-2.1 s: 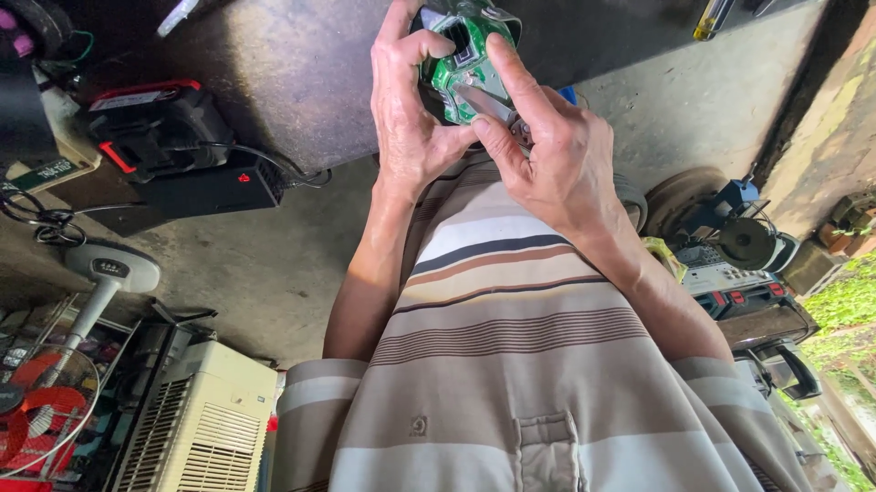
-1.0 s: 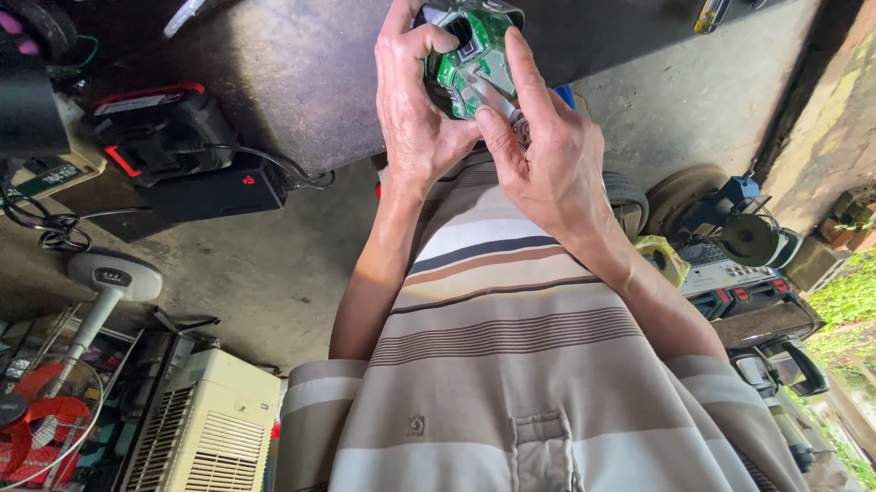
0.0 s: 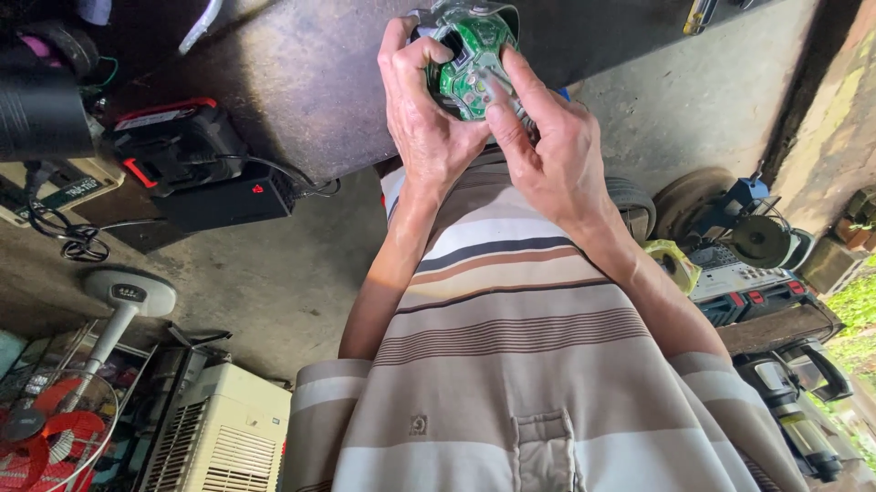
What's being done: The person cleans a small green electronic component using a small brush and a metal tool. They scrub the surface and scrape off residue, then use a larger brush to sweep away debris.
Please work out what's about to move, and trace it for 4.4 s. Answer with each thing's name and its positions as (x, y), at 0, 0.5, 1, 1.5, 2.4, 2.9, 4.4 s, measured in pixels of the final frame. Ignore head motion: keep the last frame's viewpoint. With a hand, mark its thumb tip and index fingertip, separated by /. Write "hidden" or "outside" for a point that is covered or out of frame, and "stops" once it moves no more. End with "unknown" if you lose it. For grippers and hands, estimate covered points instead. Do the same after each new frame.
small knife with patterned handle: (513, 109) (509, 114) (512, 105) (511, 111) (521, 114) (525, 105) (595, 1)
left hand: (495, 89)/(442, 59) (477, 94)/(440, 58) (488, 87)/(440, 59) (477, 90)/(438, 58) (502, 120)/(459, 42) (495, 127)/(463, 43) (518, 119)/(446, 7)
right hand: (494, 109)/(506, 52) (486, 111)/(506, 46) (495, 104)/(503, 48) (487, 108)/(506, 44) (499, 114)/(490, 57) (502, 110)/(490, 56) (600, 21)/(579, 23)

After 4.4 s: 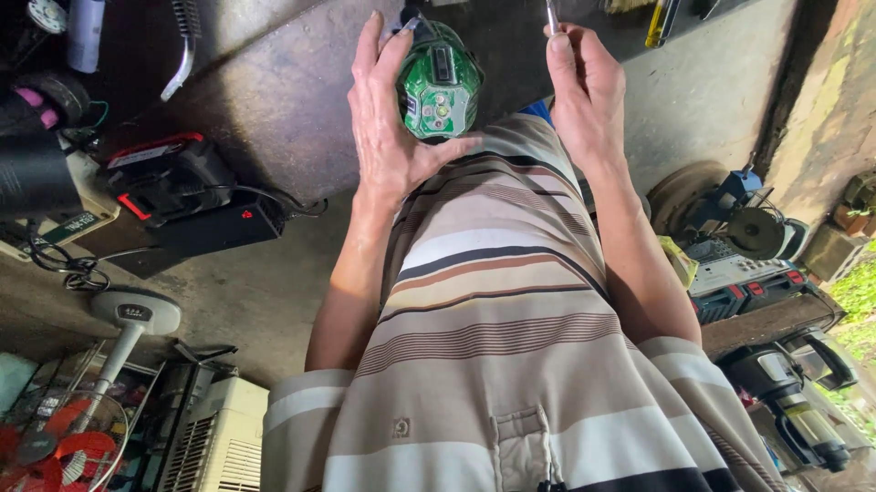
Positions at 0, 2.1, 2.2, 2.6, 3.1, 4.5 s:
green laser level device: (439, 87) (453, 193) (448, 201) (392, 217) (347, 236) (320, 230)
small knife with patterned handle: (553, 22) outside stops
paintbrush with orange handle: hidden outside outside (536, 15) (521, 78) (565, 135)
left hand: (485, 138)/(406, 40) (491, 205)/(411, 179) (486, 213)/(405, 188) (431, 239)/(354, 192) (386, 263)/(310, 207) (365, 252)/(274, 207)

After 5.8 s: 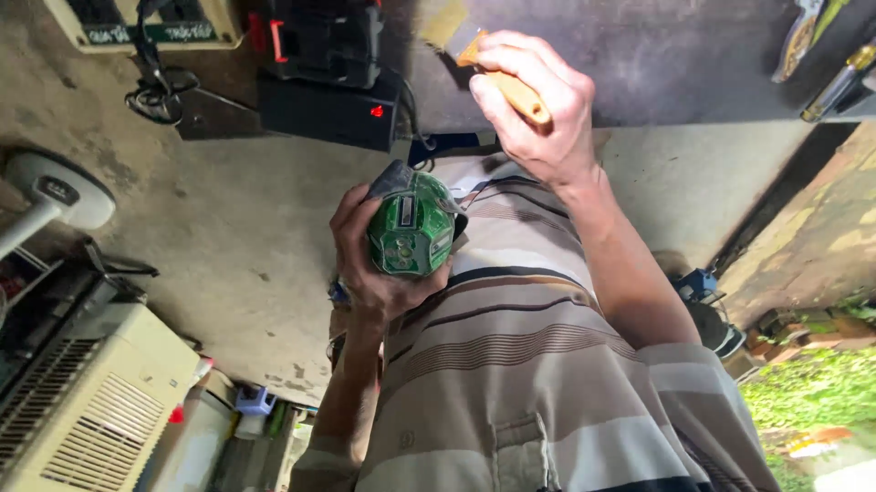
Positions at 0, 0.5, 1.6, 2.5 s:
green laser level device: (413, 223) (389, 233) (569, 90) (607, 73)
paintbrush with orange handle: (485, 63) (604, 137) (729, 208) outside
left hand: (449, 256)/(377, 202) (426, 259)/(352, 219) (564, 143)/(559, 45) (612, 121)/(607, 38)
right hand: (487, 81)/(489, 65) (611, 131)/(608, 131) (727, 202)/(716, 196) outside

